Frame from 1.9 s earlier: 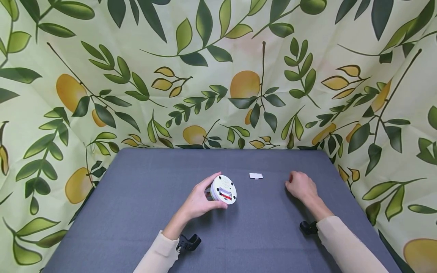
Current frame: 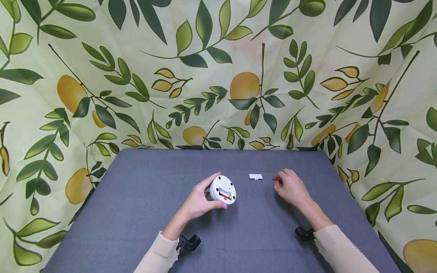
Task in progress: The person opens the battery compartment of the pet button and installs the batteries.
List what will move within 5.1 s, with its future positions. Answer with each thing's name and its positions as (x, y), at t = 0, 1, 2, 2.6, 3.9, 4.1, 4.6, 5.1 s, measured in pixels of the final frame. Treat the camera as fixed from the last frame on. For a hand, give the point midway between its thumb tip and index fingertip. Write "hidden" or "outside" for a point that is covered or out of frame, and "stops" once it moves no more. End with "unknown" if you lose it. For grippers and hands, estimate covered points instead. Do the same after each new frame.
red battery: (277, 180) (258, 185) (235, 191) (225, 193) stops
right hand: (280, 183) (260, 188) (235, 195) (228, 198) (234, 199) stops

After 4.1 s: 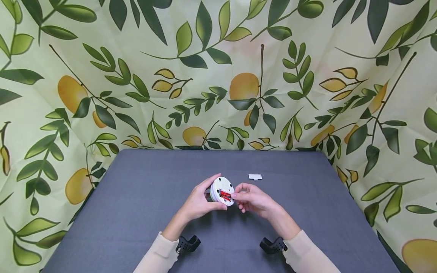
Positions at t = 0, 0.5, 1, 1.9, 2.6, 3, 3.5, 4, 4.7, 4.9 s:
right hand: (235, 198) (233, 198) (233, 199) (232, 195) (229, 195) (225, 197) (226, 193) (226, 196) (232, 197) (232, 197)

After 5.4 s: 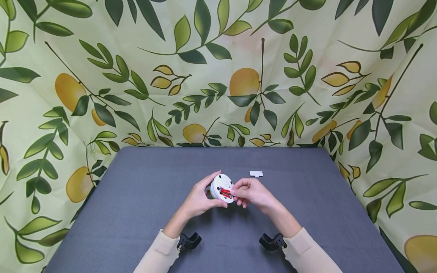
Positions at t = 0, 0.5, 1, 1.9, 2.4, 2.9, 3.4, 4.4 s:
right hand: (233, 195) (231, 193) (229, 194) (228, 195) (232, 191) (241, 179) (249, 172) (254, 176)

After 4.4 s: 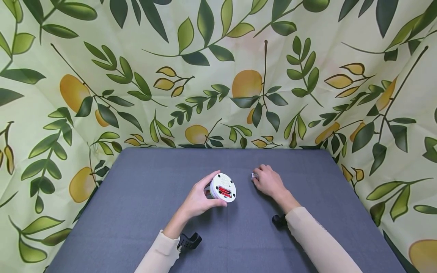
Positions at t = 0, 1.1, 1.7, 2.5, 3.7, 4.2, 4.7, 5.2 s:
white battery cover: (255, 175) (252, 174) (251, 168) (243, 173) (228, 186) (225, 189) stops
right hand: (256, 178) (256, 177) (255, 172) (247, 177) (229, 190) (227, 193) (225, 194) (230, 194)

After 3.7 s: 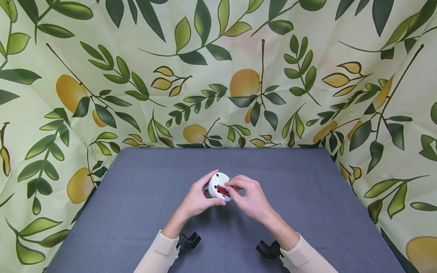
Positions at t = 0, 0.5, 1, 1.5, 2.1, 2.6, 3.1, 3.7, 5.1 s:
white pet button with green top: (221, 187) (221, 187) (221, 187) (222, 188) (222, 187) (222, 188) (223, 188) (224, 189) (230, 183)
right hand: (227, 190) (225, 192) (224, 194) (228, 193) (228, 191) (228, 192) (228, 193) (232, 193) (240, 183)

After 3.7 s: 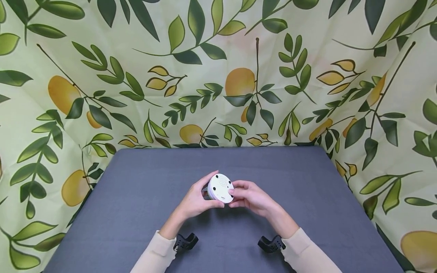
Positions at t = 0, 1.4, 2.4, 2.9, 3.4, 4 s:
white pet button with green top: (221, 189) (227, 182) (226, 183) (227, 188) (228, 182) (230, 179)
white battery cover: (222, 193) (225, 183) hidden hidden hidden hidden
left hand: (224, 189) (219, 181) (226, 182) (229, 187) (227, 182) (230, 180)
right hand: (229, 193) (237, 183) (239, 184) (235, 187) (234, 182) (236, 179)

